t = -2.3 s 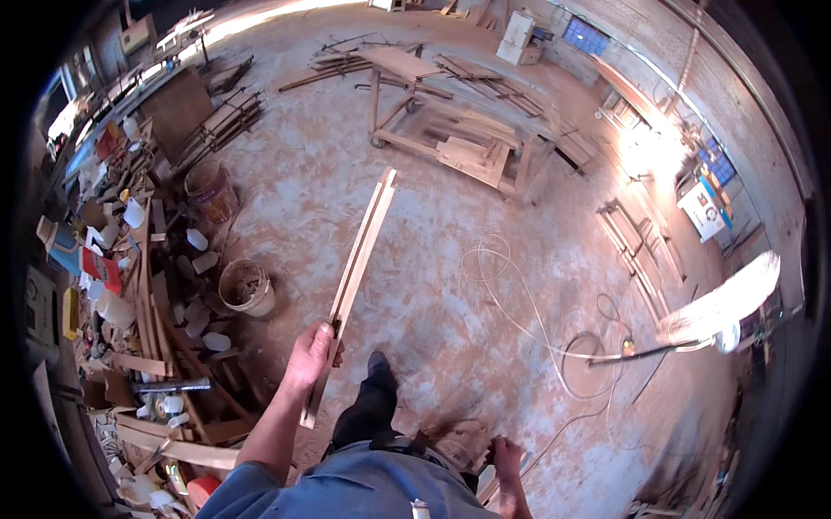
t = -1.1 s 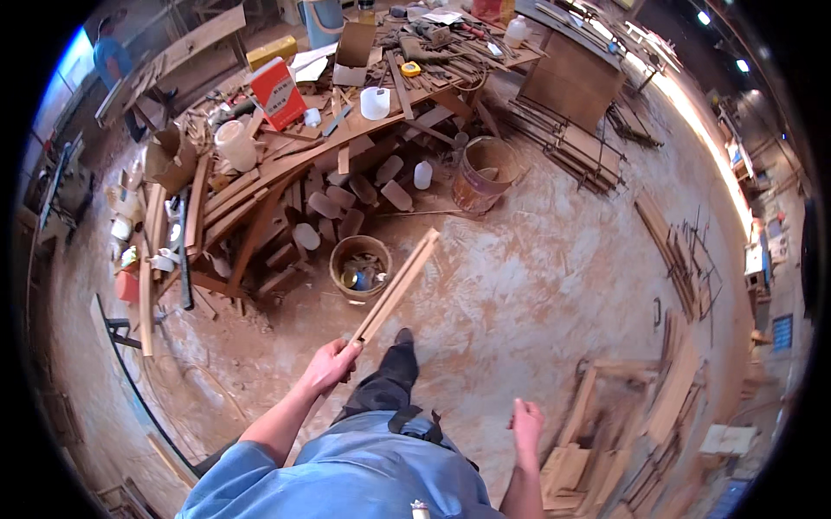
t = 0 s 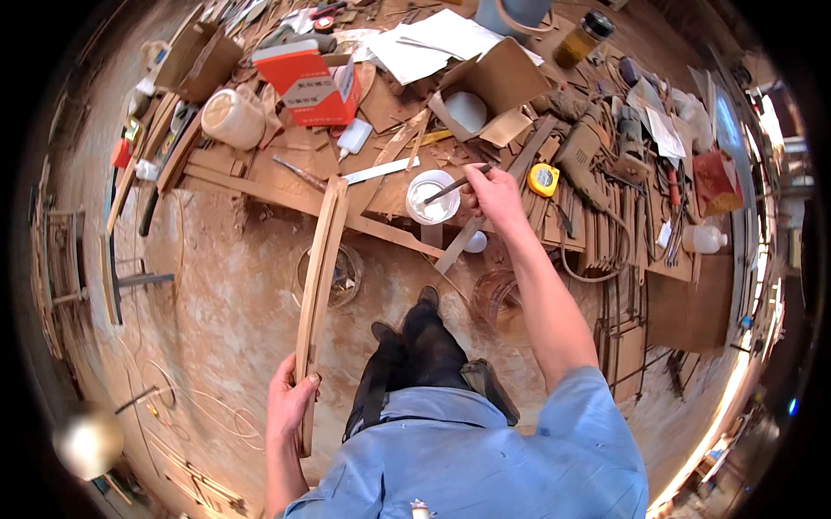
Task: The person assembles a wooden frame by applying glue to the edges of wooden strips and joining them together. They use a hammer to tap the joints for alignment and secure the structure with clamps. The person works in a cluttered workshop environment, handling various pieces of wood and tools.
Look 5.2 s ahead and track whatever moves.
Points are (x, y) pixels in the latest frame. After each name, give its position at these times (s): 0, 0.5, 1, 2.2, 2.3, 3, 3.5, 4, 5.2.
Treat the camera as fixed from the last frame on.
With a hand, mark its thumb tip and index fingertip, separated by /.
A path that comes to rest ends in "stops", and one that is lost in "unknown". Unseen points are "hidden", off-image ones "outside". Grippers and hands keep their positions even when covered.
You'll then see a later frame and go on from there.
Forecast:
grooved wooden strip: (316, 296) (333, 300) (323, 298) (335, 318) (335, 318) (328, 311) (331, 301) (329, 305) (361, 305)
dark-handled glue brush: (457, 184) (455, 198) (465, 187) (382, 337) (381, 356) (390, 345) (390, 341) (463, 200) (488, 190)
left hand: (316, 378)/(308, 352) (334, 376)/(323, 350) (339, 370)/(331, 341) (354, 362)/(340, 337) (353, 362)/(337, 336) (344, 361)/(340, 338) (350, 360)/(330, 336) (343, 370)/(333, 342) (365, 396)/(348, 370)
right hand: (468, 167)/(468, 180) (460, 198)/(462, 197) (487, 165)/(485, 177) (396, 344)/(392, 330) (391, 363)/(388, 349) (399, 354)/(394, 343) (392, 357)/(391, 344) (470, 195)/(468, 189) (509, 185)/(498, 180)

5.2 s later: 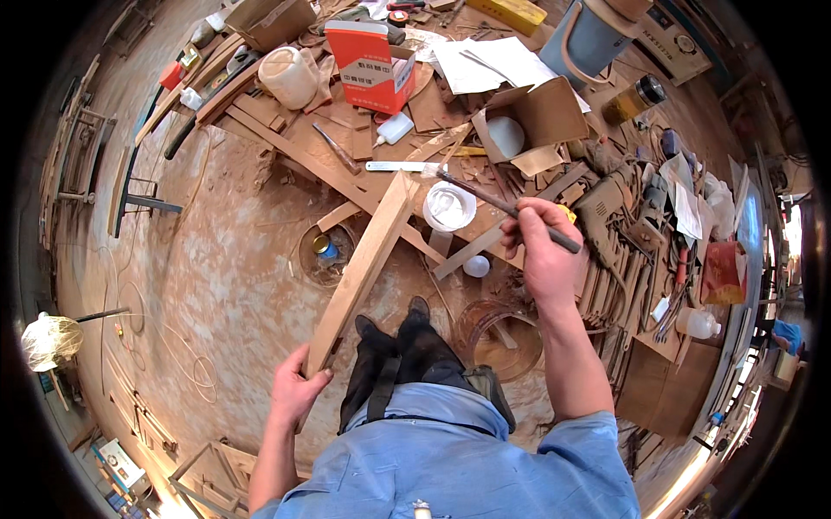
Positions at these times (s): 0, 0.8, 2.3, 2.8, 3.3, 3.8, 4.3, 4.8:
grooved wooden strip: (353, 285) (351, 288) (358, 315) (352, 318) (354, 325) (353, 334) stops
dark-handled glue brush: (504, 208) (483, 239) (506, 230) (505, 238) (515, 227) (502, 233) (508, 236) (479, 267)
left hand: (329, 373)/(321, 343) (330, 377)/(322, 348) (321, 401)/(324, 369) (320, 402)/(326, 372) (319, 411)/(334, 390) (315, 417)/(332, 398) (315, 414)/(330, 399) (319, 411)/(335, 390)
right hand: (525, 209)/(516, 203) (496, 242)/(489, 234) (530, 215)/(519, 222) (532, 226)/(519, 229) (548, 216)/(535, 224) (527, 214)/(519, 224) (528, 229)/(518, 233) (492, 261)/(485, 264)

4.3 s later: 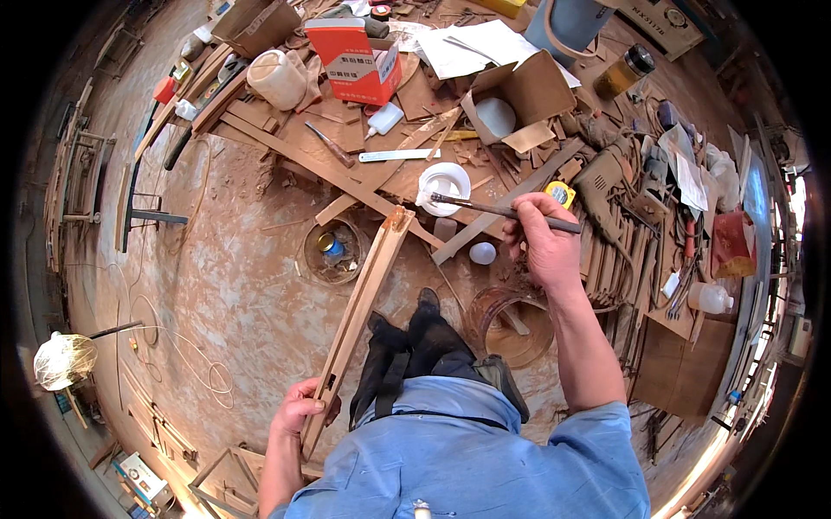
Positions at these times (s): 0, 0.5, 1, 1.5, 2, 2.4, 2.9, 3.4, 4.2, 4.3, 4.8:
grooved wooden strip: (351, 322) (352, 322) (343, 321) (275, 273) (270, 262) (228, 259) (236, 302) (269, 407) outside outside outside
dark-handled glue brush: (500, 211) (471, 244) (506, 196) (466, 197) (486, 182) (498, 173) (482, 177) hidden hidden hidden hidden
left hand: (320, 406)/(336, 391) (324, 403)/(341, 382) (318, 400)/(334, 377) (289, 334)/(288, 307) (283, 297)/(277, 273) (231, 262)/(235, 260) (265, 348)/(250, 330) (303, 430)/(291, 419) outside outside outside
right hand: (519, 203)/(509, 207) (484, 237)/(478, 240) (519, 192)/(509, 194) (466, 197)/(467, 191) (518, 167)/(510, 174) (534, 162)/(525, 168) (509, 161)/(504, 167) (467, 202)/(452, 200) (331, 500)/(336, 496) (336, 513)/(340, 508) outside

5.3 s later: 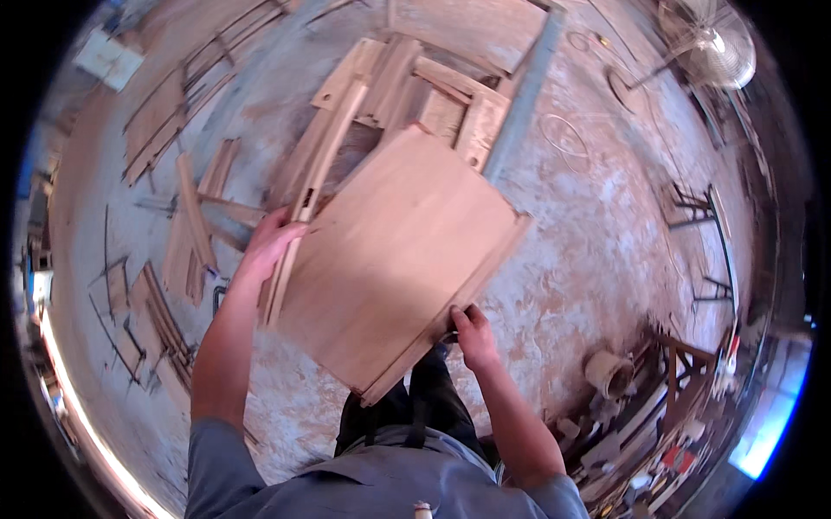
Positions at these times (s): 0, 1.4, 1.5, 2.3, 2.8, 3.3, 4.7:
grooved wooden strip: (316, 184) (324, 241) (344, 233) (384, 252) (417, 264) (416, 273) (427, 303)
wide wooden panel with edge rail: (396, 259) (404, 335) (404, 333) (408, 332) (455, 334) (441, 319) (460, 337)
left hand: (300, 228)/(300, 218) (314, 341)/(305, 288) (322, 333)/(313, 273) (332, 346)/(298, 276) (352, 357)/(331, 311) (344, 351)/(335, 321) (378, 371)/(387, 329)
right hand: (453, 307)/(447, 307) (478, 273)/(470, 234) (477, 273)/(469, 232) (459, 279)/(474, 237) (485, 338)/(522, 307) (489, 254)/(501, 198) (433, 209)/(482, 106)

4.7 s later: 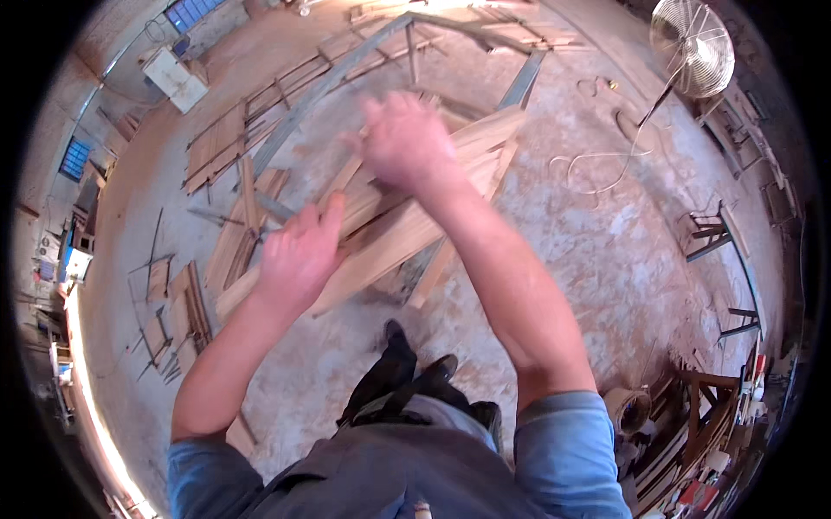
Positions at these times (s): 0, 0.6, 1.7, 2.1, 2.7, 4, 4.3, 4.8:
grooved wooden strip: (366, 197) (367, 178) (360, 157) (400, 157) hidden (642, 226) (596, 198) (448, 172)
wide wooden panel with edge rail: (396, 240) (393, 237) (379, 237) (426, 227) (577, 200) (638, 254) (602, 238) (468, 215)
black-handled claw hammer: hidden hidden (741, 375) (741, 375) (741, 375) (755, 386) (740, 366) (703, 309)
left hand: (337, 249)/(339, 199) (295, 243)/(300, 186) (302, 223)/(299, 185) (381, 252)/(368, 195) (590, 251)/(584, 215) (644, 278)/(643, 253) (581, 264)/(572, 240) (407, 239)/(396, 215)
right hand: (350, 126)/(374, 94) (316, 141)/(345, 108) (384, 194)/(400, 174) (570, 350)/(569, 349) (700, 366)/(695, 366) (757, 382)/(754, 378) (747, 357)/(740, 358) (709, 301)/(700, 307)

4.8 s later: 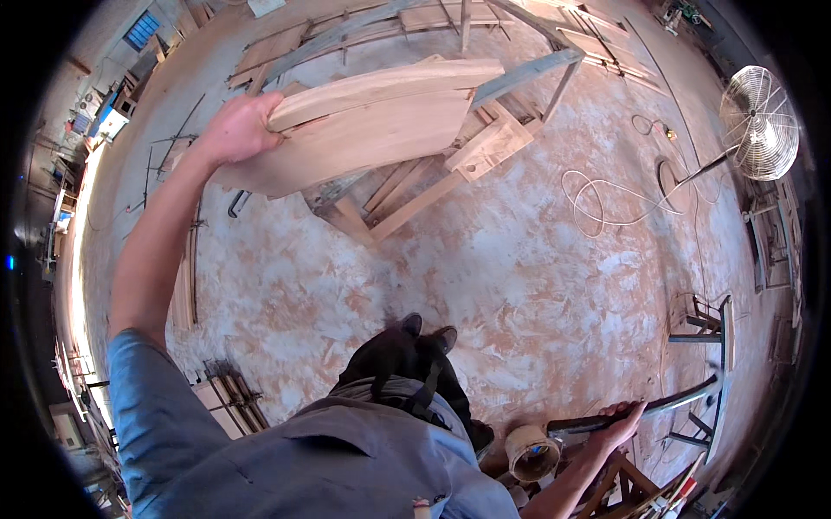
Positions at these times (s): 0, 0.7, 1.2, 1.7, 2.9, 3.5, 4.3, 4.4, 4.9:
grooved wooden strip: (344, 93) (306, 100) (307, 92) (307, 90) (304, 90) (302, 90) (326, 84) (326, 84) (345, 49)
wide wooden panel with edge rail: (353, 140) (319, 133) (317, 133) (312, 132) (318, 124) (316, 122) (326, 126) (321, 130) (353, 108)
black-handled claw hammer: (636, 410) (485, 143) (397, 117) (391, 94) (416, 71) (412, 65) (383, 94) (381, 111) (443, 287)
left hand: (276, 137)/(277, 116) (280, 119)/(277, 97) (283, 114)/(281, 92) (285, 111)/(284, 90) (292, 108)/(292, 94) (291, 106)/(296, 91) (288, 109)/(285, 89) (287, 107)/(285, 86) (312, 61)/(302, 51)
right hand: (647, 404)/(633, 405) (429, 169)/(441, 157) (333, 109)/(365, 115) (325, 80)/(363, 95) (344, 73)/(375, 93) (354, 64)/(381, 80) (336, 93)/(373, 111) (340, 112)/(372, 127) (430, 267)/(433, 282)

